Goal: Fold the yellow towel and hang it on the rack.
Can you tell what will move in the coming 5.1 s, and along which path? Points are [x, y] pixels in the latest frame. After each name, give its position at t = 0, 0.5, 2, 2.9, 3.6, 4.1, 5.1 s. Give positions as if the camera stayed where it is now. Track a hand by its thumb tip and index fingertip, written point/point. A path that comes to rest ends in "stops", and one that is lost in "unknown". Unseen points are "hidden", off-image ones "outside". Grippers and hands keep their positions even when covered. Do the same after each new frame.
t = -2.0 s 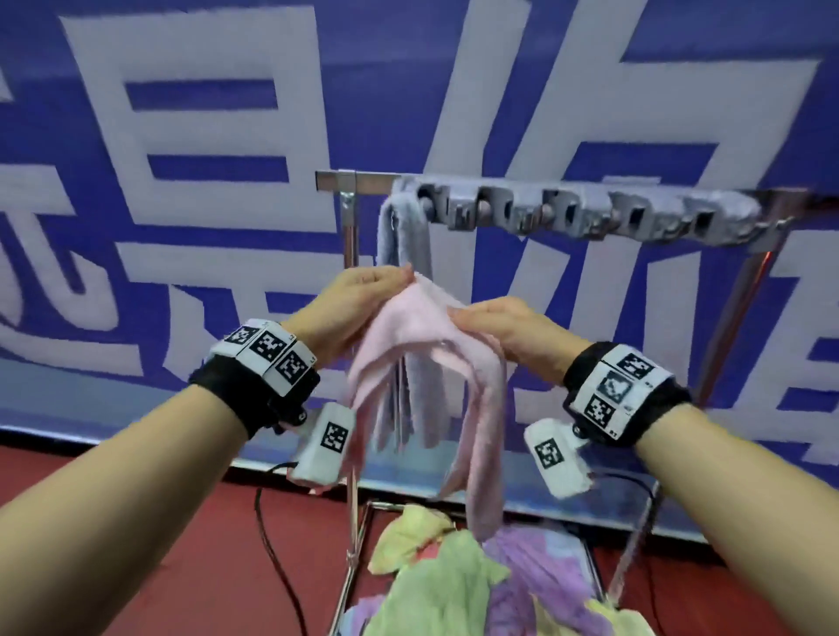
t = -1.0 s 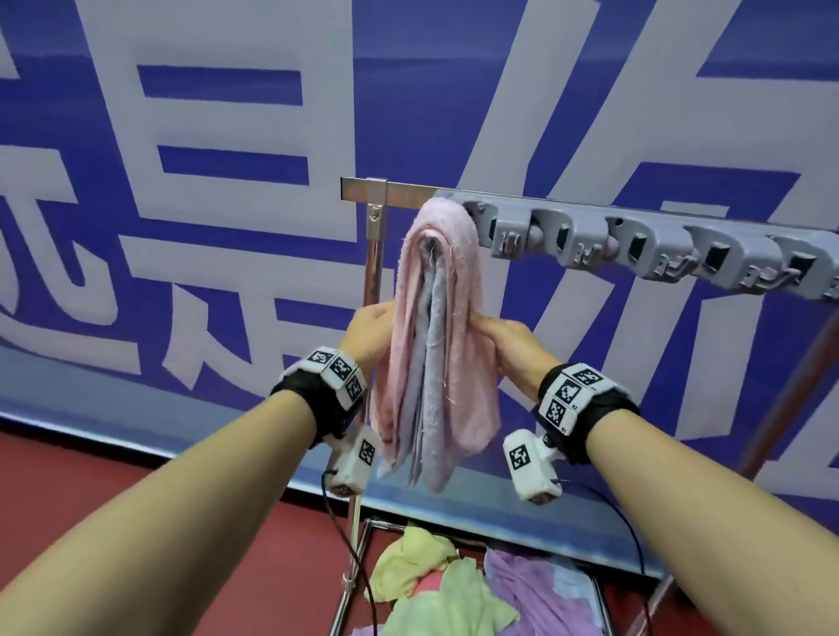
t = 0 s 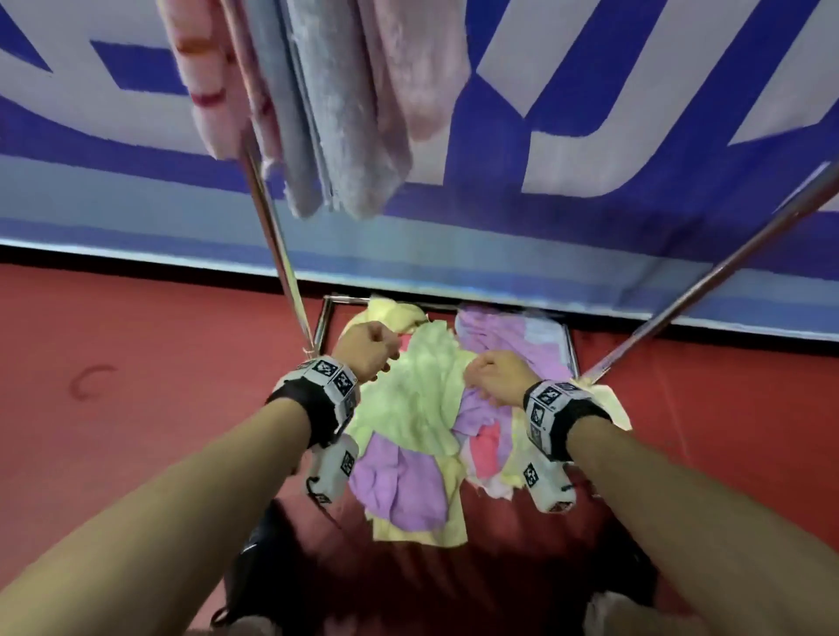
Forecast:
pale yellow-green towel: [419, 393] [426, 384] [482, 401] [500, 421] [492, 442] [501, 439] [491, 416]
left hand: [395, 342]/[396, 349] [405, 382]/[406, 369] [416, 258]/[421, 273] [556, 396]/[543, 377] [482, 362]/[493, 343] [542, 352]/[487, 309] [491, 376]/[481, 343]
right hand: [467, 378]/[467, 383] [431, 398]/[430, 391] [556, 406]/[578, 401] [526, 366]/[536, 348] [553, 345]/[538, 333] [516, 327]/[532, 350] [553, 311]/[548, 288]

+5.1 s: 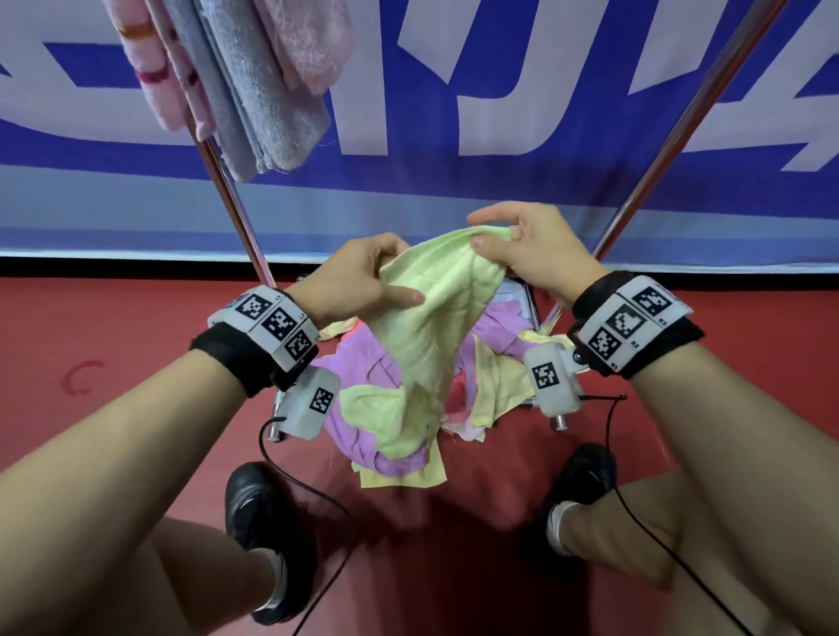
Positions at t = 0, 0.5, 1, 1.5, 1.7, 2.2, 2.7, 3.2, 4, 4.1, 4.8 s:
pale yellow-green towel: [426, 330] [410, 331] [420, 337] [413, 334] [422, 343] [416, 343] [422, 302] [424, 338] [445, 339] [444, 340] [430, 359]
left hand: [424, 300]/[414, 274] [410, 255]/[410, 266] [407, 286]/[408, 278] [415, 248]/[378, 271] [425, 279]/[386, 275] [406, 285]/[406, 287] [360, 203]/[372, 214] [389, 217]/[399, 231] [421, 306]/[435, 291] [415, 305]/[452, 290] [421, 257]/[420, 254]
right hand: [470, 243]/[466, 226] [437, 291]/[449, 281] [474, 282]/[468, 270] [456, 288]/[448, 277] [464, 281]/[456, 272] [470, 271]/[482, 278] [473, 195]/[469, 208] [461, 228]/[459, 218] [458, 238]/[469, 236] [457, 242]/[469, 240] [423, 297]/[416, 281]

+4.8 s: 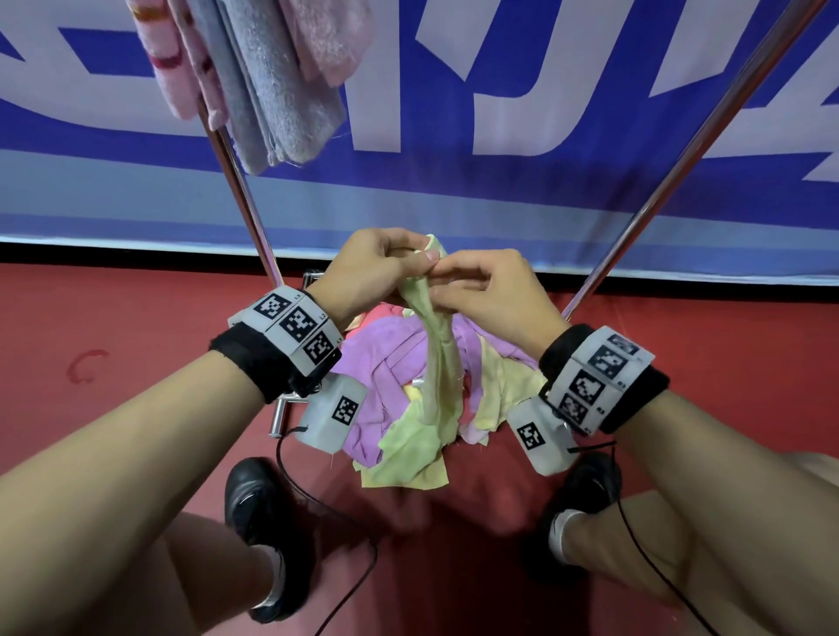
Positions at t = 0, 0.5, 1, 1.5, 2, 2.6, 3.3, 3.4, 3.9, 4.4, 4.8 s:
pale yellow-green towel: [439, 361] [424, 332] [452, 294] [455, 279] [460, 297] [465, 275] [474, 286] [478, 289] [437, 323] [410, 131] hidden
left hand: [433, 256]/[432, 253] [419, 213]/[400, 195] [465, 259]/[452, 263] [451, 201]/[442, 208] [429, 248]/[414, 257] [464, 269]/[454, 268] [463, 304]/[457, 304] [465, 307]/[465, 314] [405, 236]/[396, 267] outside/[417, 35] unknown
right hand: [434, 298]/[427, 280] [431, 269]/[426, 275] [516, 196]/[503, 206] [488, 200]/[451, 216] [485, 206]/[477, 214] [518, 187]/[498, 180] [490, 224]/[483, 223] [498, 222]/[491, 222] [438, 271]/[432, 275] outside unknown

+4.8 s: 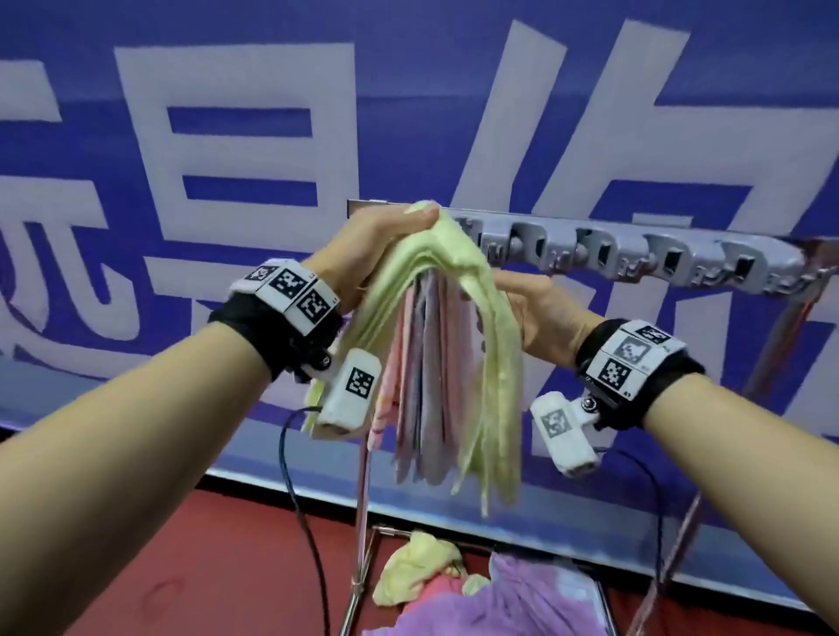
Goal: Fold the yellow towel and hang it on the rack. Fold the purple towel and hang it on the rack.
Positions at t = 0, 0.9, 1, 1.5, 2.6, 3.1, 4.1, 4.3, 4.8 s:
pale yellow-green towel: [452, 262] [468, 316] [467, 320] [473, 424] stops
purple towel: [531, 597] [531, 597] [531, 597] [531, 597] [527, 628] [530, 629] [534, 629] [545, 634] outside
left hand: [439, 217]/[446, 245] [407, 296]/[411, 317] [405, 325]/[402, 344] [405, 520]/[402, 529] [529, 620]/[514, 580] [460, 547]/[464, 539] [503, 584]/[502, 589] [526, 586]/[505, 593] [474, 549]/[478, 545]
right hand: [470, 278]/[455, 295] [464, 315]/[458, 338] [463, 332]/[459, 353] [500, 551]/[507, 558] [512, 587]/[527, 603] [525, 602]/[537, 602] [542, 594]/[578, 609] [533, 601]/[558, 604] [563, 575]/[566, 577]

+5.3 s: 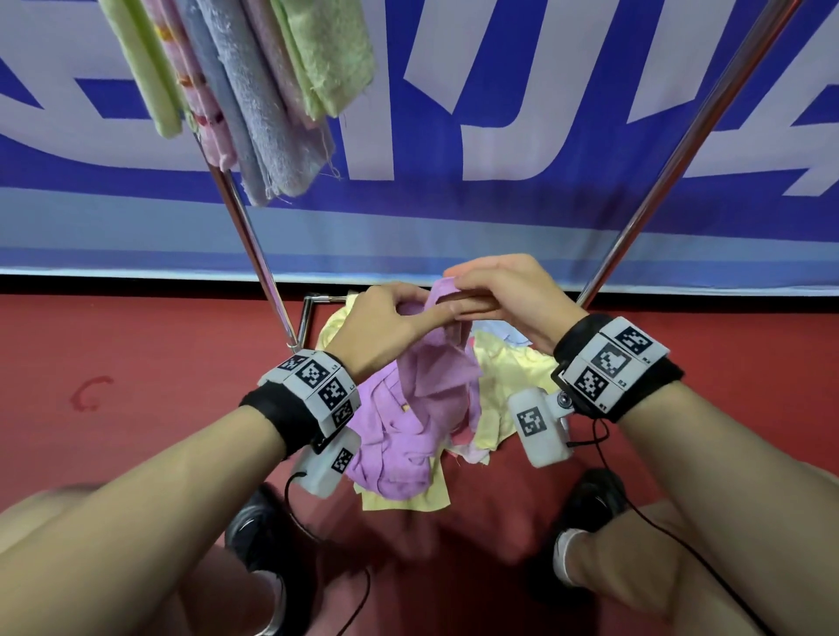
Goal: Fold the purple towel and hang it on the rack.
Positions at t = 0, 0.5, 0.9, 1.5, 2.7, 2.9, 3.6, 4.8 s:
purple towel: [439, 354] [436, 352] [420, 363] [424, 359] [433, 345] [429, 346] [410, 344] [408, 307]
left hand: [454, 305]/[445, 310] [411, 287]/[404, 311] [403, 327]/[410, 322] [396, 307]/[389, 310] [387, 300]/[418, 279] [404, 296]/[429, 269] [389, 301]/[415, 262] [380, 203]/[390, 236]
right hand: [457, 285]/[443, 280] [448, 288]/[466, 302] [470, 295]/[472, 296] [480, 293]/[483, 292] [476, 272]/[463, 274] [432, 280]/[430, 282] [416, 325]/[417, 299] [411, 241]/[415, 266]

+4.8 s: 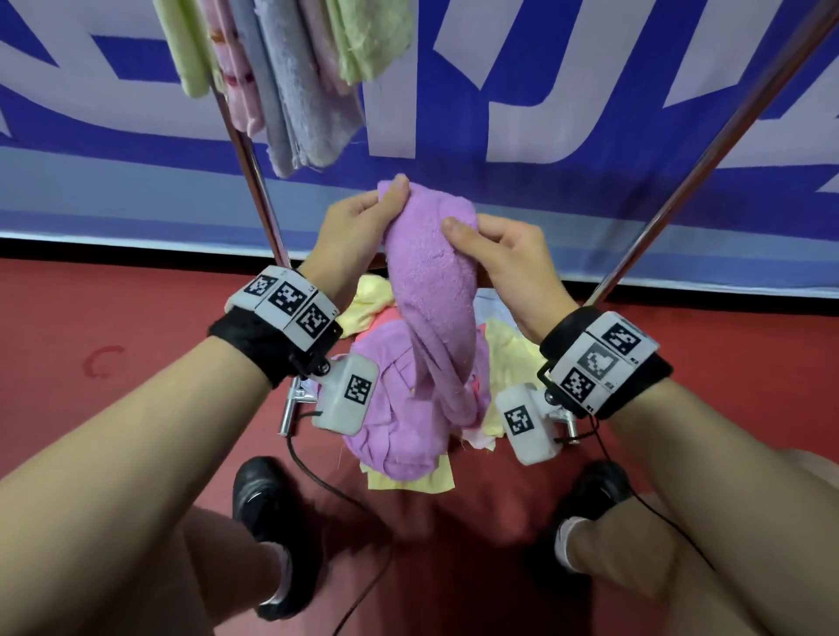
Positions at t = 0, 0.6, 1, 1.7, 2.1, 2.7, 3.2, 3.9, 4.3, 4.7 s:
purple towel: [435, 288] [455, 282] [446, 297] [456, 306] [461, 297] [451, 279] [469, 302] [446, 292] [425, 345] [424, 319]
left hand: [410, 180]/[416, 215] [430, 220]/[429, 229] [441, 224]/[427, 241] [444, 227]/[436, 264] [460, 255]/[455, 263] [440, 251]/[430, 264] [458, 281]/[464, 289] [448, 263]/[439, 289] [436, 259]/[417, 272] [413, 202]/[409, 239]
right hand: [441, 221]/[441, 247] [488, 193]/[482, 231] [471, 207]/[468, 243] [476, 219]/[467, 227] [500, 198]/[474, 215] [496, 207]/[482, 197] [496, 214]/[484, 211] [469, 244]/[457, 248] [440, 277]/[431, 283] [419, 271]/[408, 274]

